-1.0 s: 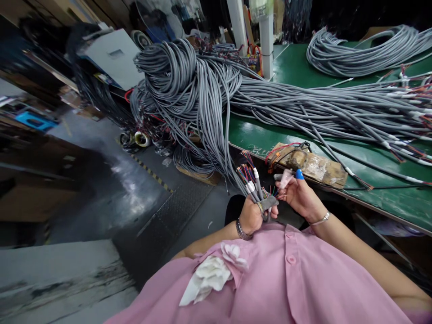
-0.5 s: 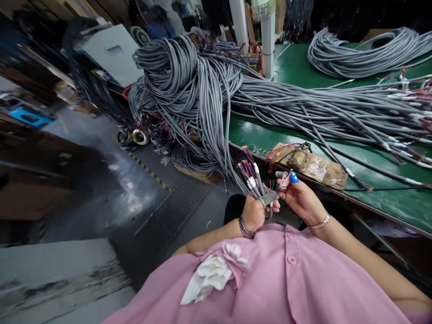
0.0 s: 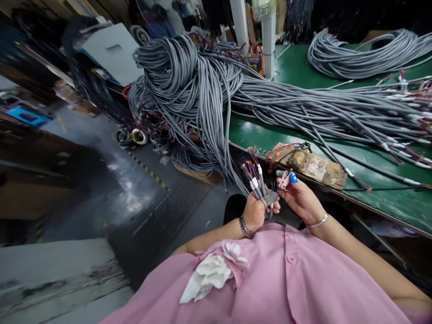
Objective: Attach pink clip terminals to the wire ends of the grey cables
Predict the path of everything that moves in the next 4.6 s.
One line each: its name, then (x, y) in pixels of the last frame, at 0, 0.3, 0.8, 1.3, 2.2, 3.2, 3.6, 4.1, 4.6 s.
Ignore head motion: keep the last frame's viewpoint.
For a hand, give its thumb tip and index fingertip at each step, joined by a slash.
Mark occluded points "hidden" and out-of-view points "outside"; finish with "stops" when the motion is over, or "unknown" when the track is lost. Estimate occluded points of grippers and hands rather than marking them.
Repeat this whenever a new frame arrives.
right hand: (293, 175)/(284, 179) (293, 175)/(283, 178) (289, 185)/(281, 196) (276, 199)/(278, 200) (277, 198)/(278, 201) (278, 197)/(283, 198) (285, 194)/(280, 195) (279, 199)/(279, 199) (281, 202)/(280, 202)

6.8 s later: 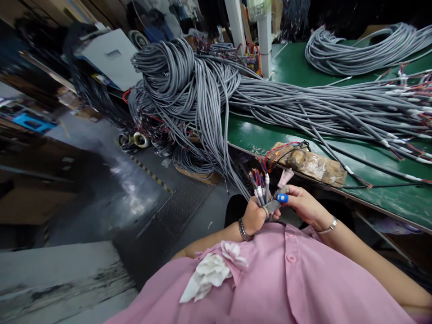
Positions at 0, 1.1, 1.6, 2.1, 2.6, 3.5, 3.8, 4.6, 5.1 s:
bunch of grey cable ends: (262, 193) (256, 191) (251, 187) (259, 182) (262, 184) (255, 188) (255, 185) (258, 183) (255, 188)
left hand: (280, 203)/(280, 208) (272, 198)/(275, 206) (269, 194)/(271, 202) (278, 192)/(279, 200) (281, 193)/(281, 201) (275, 195)/(277, 204) (274, 193)/(276, 200) (275, 193)/(276, 200) (273, 197)/(276, 206)
right hand: (280, 198)/(279, 201) (278, 197)/(280, 202) (295, 182)/(286, 191) (292, 172)/(287, 183) (296, 170)/(283, 179) (290, 175)/(283, 183) (289, 175)/(285, 180) (291, 176)/(286, 178) (295, 179)/(286, 187)

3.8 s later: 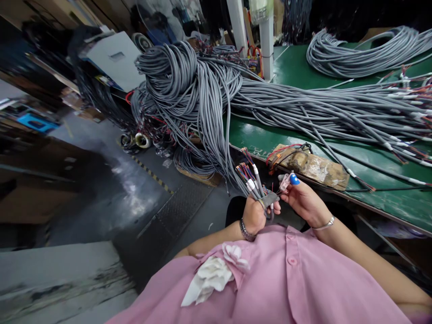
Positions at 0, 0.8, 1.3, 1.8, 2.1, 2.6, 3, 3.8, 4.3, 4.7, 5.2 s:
bunch of grey cable ends: (256, 187) (259, 185) (257, 191) (269, 199) (261, 195) (257, 188) (261, 193) (254, 189) (257, 187) (262, 187) (256, 191)
left hand: (275, 195)/(277, 203) (277, 195)/(278, 203) (275, 200)/(278, 209) (285, 212)/(282, 221) (279, 206)/(279, 215) (275, 196)/(277, 205) (280, 203)/(279, 213) (272, 196)/(274, 204) (278, 195)/(281, 204) (279, 194)/(281, 202) (274, 198)/(277, 206)
right hand: (291, 178)/(286, 183) (292, 178)/(287, 181) (297, 181)/(288, 190) (280, 200)/(282, 202) (295, 184)/(293, 191) (289, 189)/(284, 196) (283, 197)/(286, 201) (288, 188)/(285, 193) (296, 173)/(286, 180) (295, 173)/(286, 179) (298, 173)/(286, 182)

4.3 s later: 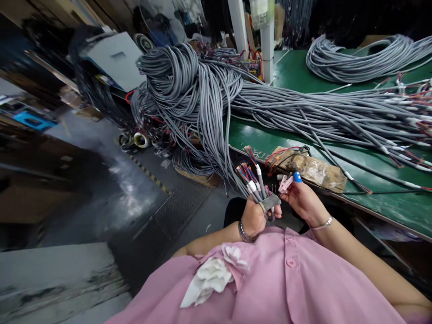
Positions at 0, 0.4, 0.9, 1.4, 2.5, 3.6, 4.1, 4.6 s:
bunch of grey cable ends: (257, 189) (261, 189) (255, 193) (256, 190) (258, 191) (265, 185) (264, 191) (265, 199)
left hand: (277, 197)/(280, 206) (277, 196)/(280, 204) (273, 200)/(276, 208) (273, 194)/(275, 204) (275, 195)/(276, 203) (281, 199)/(280, 204) (278, 202)/(276, 211) (281, 210)/(285, 208)
right hand: (294, 175)/(285, 182) (293, 175)/(285, 181) (297, 175)/(285, 184) (291, 177)/(285, 184) (293, 178)/(284, 181) (293, 175)/(283, 181) (301, 178)/(288, 185) (303, 200)/(296, 197)

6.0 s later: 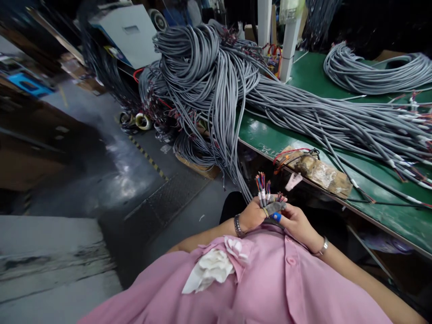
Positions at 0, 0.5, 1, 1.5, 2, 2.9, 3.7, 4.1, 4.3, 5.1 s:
bunch of grey cable ends: (264, 196) (266, 196) (270, 197) (259, 190) (262, 191) (271, 186) (267, 186) (270, 187) stops
left hand: (282, 206)/(286, 200) (281, 205)/(278, 214) (284, 208)/(280, 214) (274, 197)/(274, 207) (278, 202)/(272, 210) (287, 199)/(281, 206) (283, 197)/(280, 206) (288, 198)/(284, 205) (289, 198)/(284, 206) (288, 202)/(282, 207)
right hand: (274, 217)/(271, 213) (281, 203)/(282, 203) (281, 200)/(280, 201) (283, 204)/(283, 207) (296, 194)/(286, 198) (302, 176)/(291, 182) (303, 178)/(292, 183) (304, 175)/(290, 180) (305, 174)/(291, 179) (302, 176)/(290, 183)

